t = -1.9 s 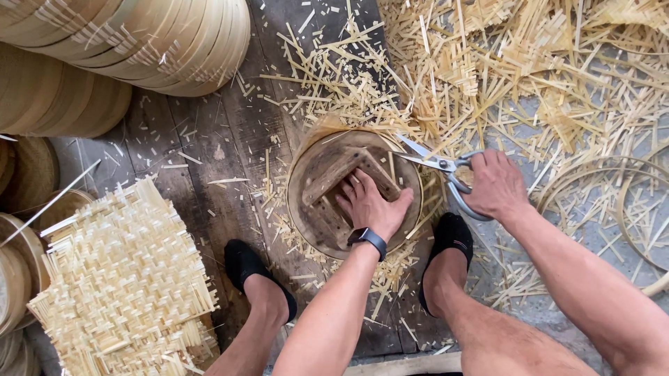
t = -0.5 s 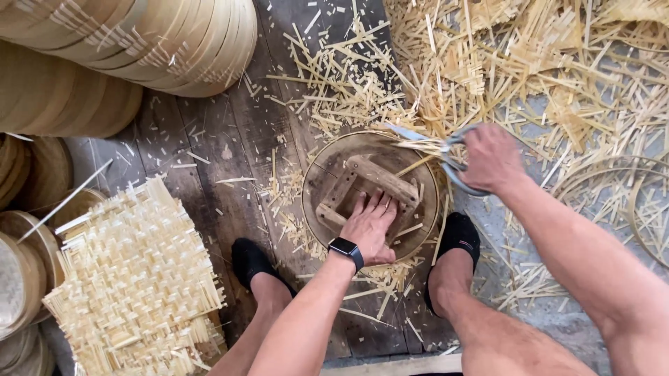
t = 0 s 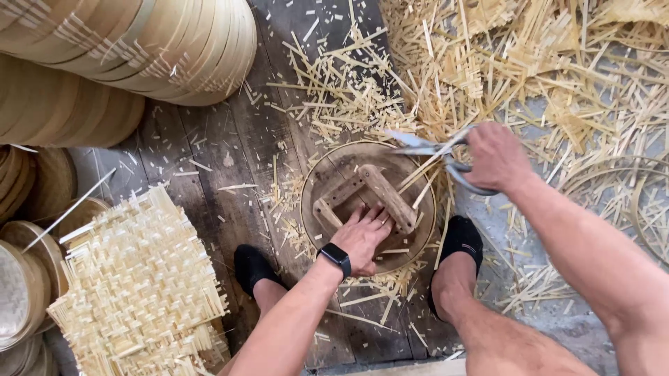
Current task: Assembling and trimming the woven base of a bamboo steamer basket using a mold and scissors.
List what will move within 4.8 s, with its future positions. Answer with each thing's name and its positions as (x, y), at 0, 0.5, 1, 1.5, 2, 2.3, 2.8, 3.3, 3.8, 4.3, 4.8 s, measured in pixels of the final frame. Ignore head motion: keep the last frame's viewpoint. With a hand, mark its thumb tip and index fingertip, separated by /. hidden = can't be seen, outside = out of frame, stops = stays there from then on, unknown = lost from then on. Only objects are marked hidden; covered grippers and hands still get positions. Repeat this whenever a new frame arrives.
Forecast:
large metal scissors: (443, 151) (474, 130) (500, 137) stops
round wooden mold: (368, 207) (365, 207) (370, 214) (369, 210) (358, 215) (365, 214) (370, 196) (369, 197) (391, 210) (440, 230) (420, 191)
round woven bamboo tray: (368, 207) (365, 207) (368, 216) (368, 212) (359, 215) (366, 214) (371, 193) (370, 193) (383, 164) (324, 152) (335, 179)
left hand: (369, 271)/(390, 220) (357, 261)/(379, 230) (397, 150)/(393, 152) (380, 145)/(366, 147) (309, 176)/(304, 174) (302, 232)/(304, 231) (351, 249)/(346, 249) (362, 253)/(356, 252) (346, 228)/(324, 188) (272, 176)/(264, 148) (249, 147)/(256, 159)
right hand: (452, 161)/(478, 146) (484, 150)/(501, 151) (428, 202)/(430, 204) (431, 203)/(436, 203) (419, 163)/(429, 174) (476, 155)/(466, 164) (436, 210)/(435, 209) (432, 209)/(440, 202) (426, 162)/(389, 159) (520, 220)/(469, 185) (450, 204)/(419, 213)

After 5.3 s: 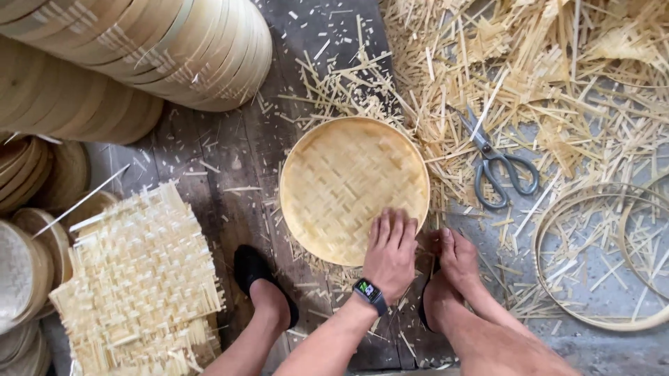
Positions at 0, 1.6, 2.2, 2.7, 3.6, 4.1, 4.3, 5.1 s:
square woven bamboo mat: (141, 269) (141, 269) (113, 269) (362, 201) (356, 191) (370, 187) (360, 195) (336, 192)
bamboo hoop: (608, 256) (608, 256) (608, 256) (608, 256) (608, 256) (608, 256) (608, 256) (626, 258)
right hand: (445, 231)/(434, 235) (440, 239)/(437, 243) (405, 227)/(407, 242) (448, 187)/(429, 188) (357, 227)/(350, 195) (360, 229)/(352, 195) (363, 228)/(356, 194) (570, 309)/(571, 308)

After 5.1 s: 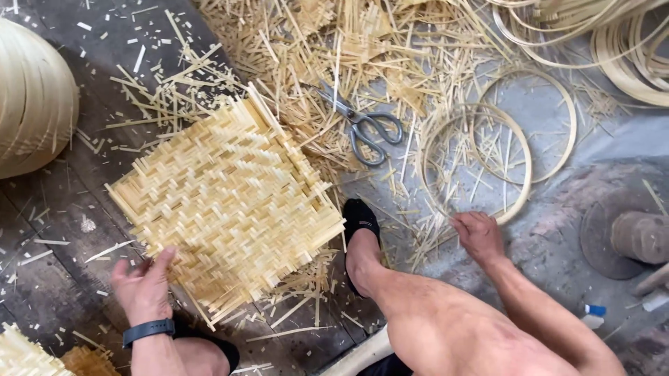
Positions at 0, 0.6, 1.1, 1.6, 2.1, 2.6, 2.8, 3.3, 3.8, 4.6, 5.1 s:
bamboo hoop: (476, 167) (394, 127) outside outside outside outside outside (141, 228) (191, 206) (189, 205) (166, 207)
left hand: (172, 253)/(123, 261) (300, 154)/(316, 126) (120, 241)/(214, 302) (119, 261)/(206, 299) outside/(34, 277) (36, 267)/(74, 299) (63, 275)/(86, 267) (152, 233)/(146, 223) (185, 228)/(170, 222) (189, 227)/(182, 223) (177, 226)/(169, 220)
right hand: (456, 222)/(456, 221) (363, 238)/(368, 198) (220, 276)/(252, 229) (214, 261)/(262, 241) (297, 48)/(281, 110) (293, 87)/(297, 114) (278, 109)/(268, 128) (281, 140)/(281, 125) (296, 146)/(297, 132) (296, 147)/(301, 137) (290, 144)/(293, 134)

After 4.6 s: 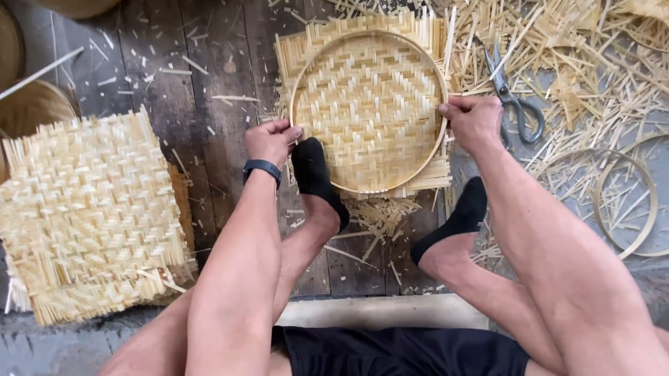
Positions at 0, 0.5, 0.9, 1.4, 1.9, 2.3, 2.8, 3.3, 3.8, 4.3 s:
square woven bamboo mat: (366, 108) (366, 108) (395, 80) (372, 94) (372, 73) (373, 85) (370, 84) (365, 135) (365, 135) (393, 84)
bamboo hoop: (368, 111) (365, 98) (380, 46) (364, 25) (369, 11) (374, 58) (372, 72) (364, 137) (364, 137) (390, 86)
left hand: (298, 128)/(292, 121) (295, 122)/(288, 112) (379, 20)/(379, 8) (363, 24)/(366, 27) (358, 15)/(355, 32) (361, 32)/(356, 47) (301, 51)/(297, 78) (265, 82)/(266, 100) (253, 105)/(245, 106) (259, 107)/(275, 99)
right hand: (442, 107)/(451, 100) (443, 101)/(450, 93) (353, 172)/(345, 144) (384, 28)/(383, 27) (375, 15)/(377, 20) (422, 29)/(419, 56) (411, 42)/(416, 66) (467, 57)/(466, 49) (502, 136)/(502, 135) (447, 82)/(427, 87)

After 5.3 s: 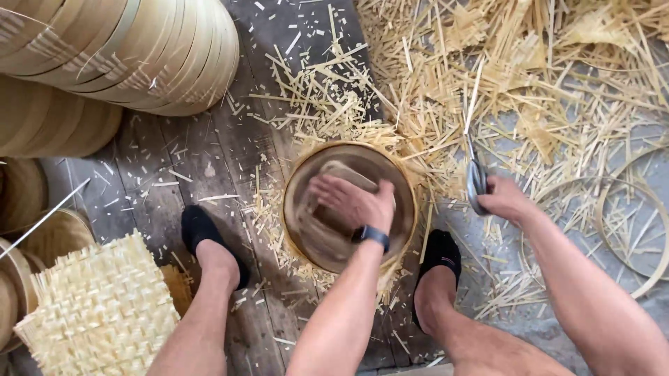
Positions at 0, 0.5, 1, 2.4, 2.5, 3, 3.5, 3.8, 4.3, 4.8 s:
large metal scissors: (474, 162) (415, 204) (423, 186) (406, 162) (417, 166) (425, 167) (421, 164) (398, 156) (409, 163) (414, 161)
square woven bamboo mat: (349, 207) (338, 211) (332, 211) (347, 202) (344, 203) (350, 205) (351, 205) (352, 205) (358, 210) (349, 204)
bamboo hoop: (349, 207) (338, 211) (332, 211) (347, 202) (344, 203) (350, 205) (351, 205) (352, 205) (358, 210) (349, 204)
left hand: (380, 177)/(318, 177) (388, 197)/(336, 171) (387, 216)/(348, 174) (393, 198)/(341, 182) (393, 205)/(344, 183) (389, 232)/(355, 190) (379, 251)/(361, 200) (378, 257)/(364, 203) (351, 274)/(370, 223) (386, 217)/(340, 182)
right hand: (476, 205)/(483, 194) (404, 223)/(413, 228) (431, 203)/(450, 182) (415, 179)/(435, 156) (428, 180)/(444, 162) (436, 176)/(450, 166) (438, 174)/(450, 166) (411, 172)/(430, 148) (426, 177)/(443, 157) (418, 179)/(442, 154)

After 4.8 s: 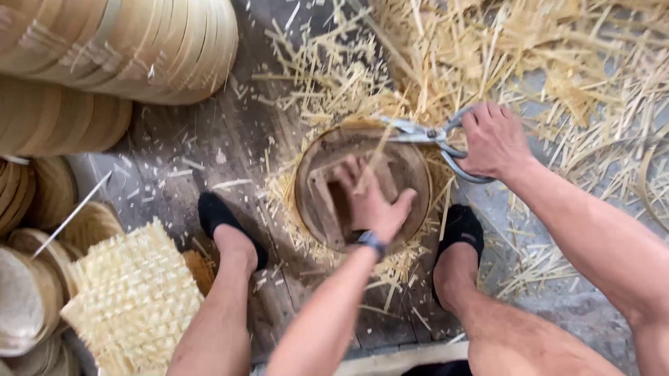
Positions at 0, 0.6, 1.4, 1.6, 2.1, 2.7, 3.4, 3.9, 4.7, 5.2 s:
large metal scissors: (437, 137) (420, 136) (441, 147) (426, 137) (426, 133) (451, 135) (512, 107) (521, 119) stops
left hand: (408, 198)/(358, 164) (394, 227)/(379, 170) (405, 196)/(352, 173) (406, 199)/(359, 169) (401, 217)/(368, 168) (381, 240)/(381, 179) (377, 218)/(374, 198) (388, 134)/(381, 141) (301, 175)/(307, 169) (305, 220)/(307, 221)
right hand: (441, 156)/(468, 127) (441, 149)/(461, 130) (457, 158)/(476, 141) (446, 150)/(464, 135) (447, 140)/(465, 129) (456, 140)/(477, 132) (496, 133)/(524, 128) (425, 187)/(431, 187) (446, 196)/(445, 193) (426, 211)/(429, 199)

